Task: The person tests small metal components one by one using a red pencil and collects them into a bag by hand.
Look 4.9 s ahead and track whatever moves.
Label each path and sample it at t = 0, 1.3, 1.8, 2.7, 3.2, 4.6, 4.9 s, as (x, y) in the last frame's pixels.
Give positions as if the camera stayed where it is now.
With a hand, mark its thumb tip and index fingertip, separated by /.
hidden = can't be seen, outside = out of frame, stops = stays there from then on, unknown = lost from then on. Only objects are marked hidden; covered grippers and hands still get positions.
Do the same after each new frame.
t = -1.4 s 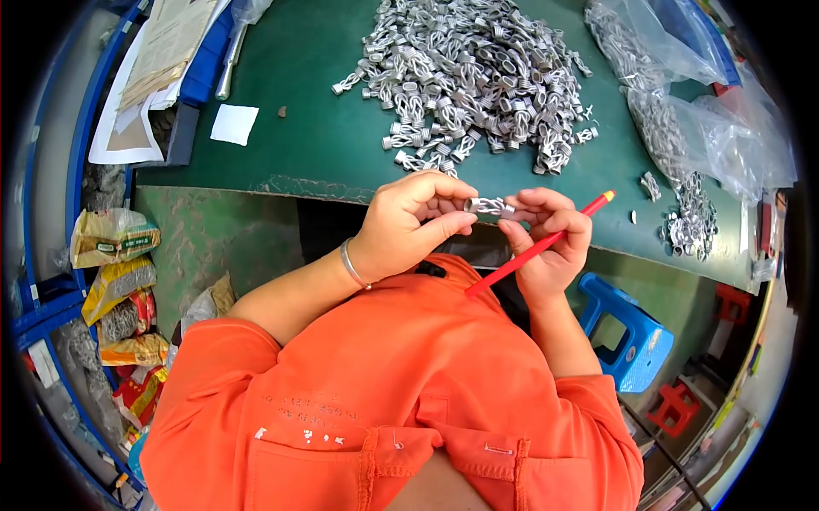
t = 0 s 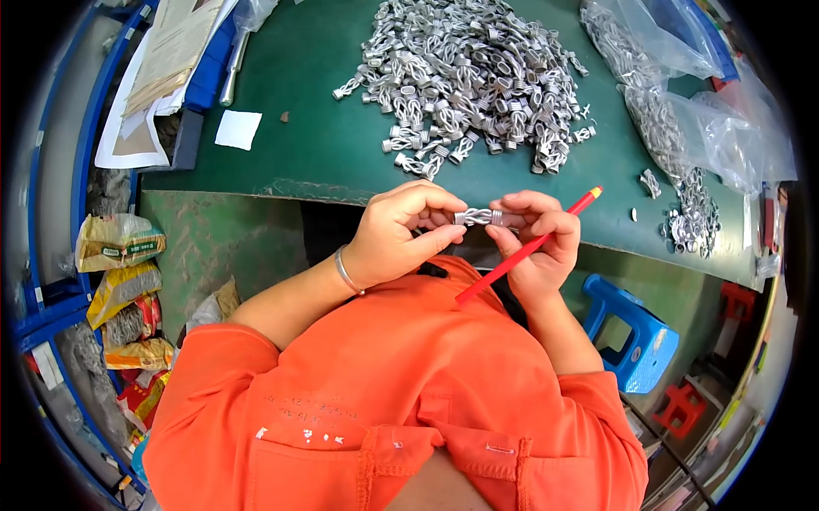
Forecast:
red pencil: (529, 248) (520, 237) (525, 252) (498, 202) (508, 228) (525, 231) (525, 234)
small metal component: (462, 149) (466, 209) (473, 231) hidden hidden hidden hidden
small metal component: (435, 161) (435, 161) (435, 161) (465, 181) (470, 205) hidden hidden
small metal component: hidden hidden hidden (468, 166) (468, 166) (475, 199) (482, 211)
left hand: (453, 232)/(459, 209) (449, 216)/(453, 194) (452, 245)/(454, 221) (433, 193)/(439, 169) (459, 212)/(462, 197) (451, 215)/(457, 194) (458, 224)/(463, 201)
right hand: (489, 229)/(532, 225) (488, 209)/(512, 206) (486, 241)/(522, 239) (480, 179)/(499, 185) (481, 207)/(502, 202) (501, 200)/(525, 202) (498, 220)/(528, 214)

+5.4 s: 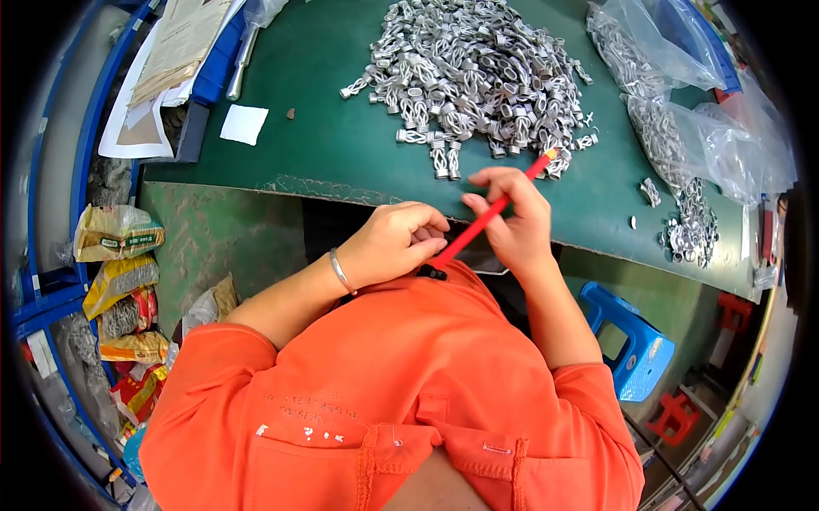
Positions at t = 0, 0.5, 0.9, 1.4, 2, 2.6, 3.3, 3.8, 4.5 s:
red pencil: (494, 210) (524, 229) (522, 245) (464, 190) (506, 225) (489, 180) (511, 217) (529, 246) (510, 208)
small metal component: (454, 160) (468, 192) (473, 218) hidden hidden hidden hidden hidden hidden
small metal component: (439, 158) (439, 158) (439, 158) (439, 158) (461, 199) hidden hidden hidden hidden
small metal component: hidden hidden hidden hidden hidden hidden (466, 183) (483, 226) hidden
small metal component: hidden hidden hidden hidden hidden hidden (473, 147) (473, 147) (475, 181)
left hand: (439, 242)/(442, 230) (445, 210)/(448, 186) (448, 227)/(454, 209) (424, 209)/(424, 199) (443, 206)/(446, 183) (395, 149)/(392, 122) (448, 189)/(450, 169) (458, 241)/(458, 227) (449, 220)/(449, 199)
right hand: (469, 198)/(494, 198) (493, 195)/(515, 199) (493, 230)/(523, 229) (444, 190)/(459, 178) (481, 206)/(507, 206) (466, 172)/(485, 162) (478, 195)/(508, 193) (496, 232)/(525, 236) (487, 185)/(504, 183)

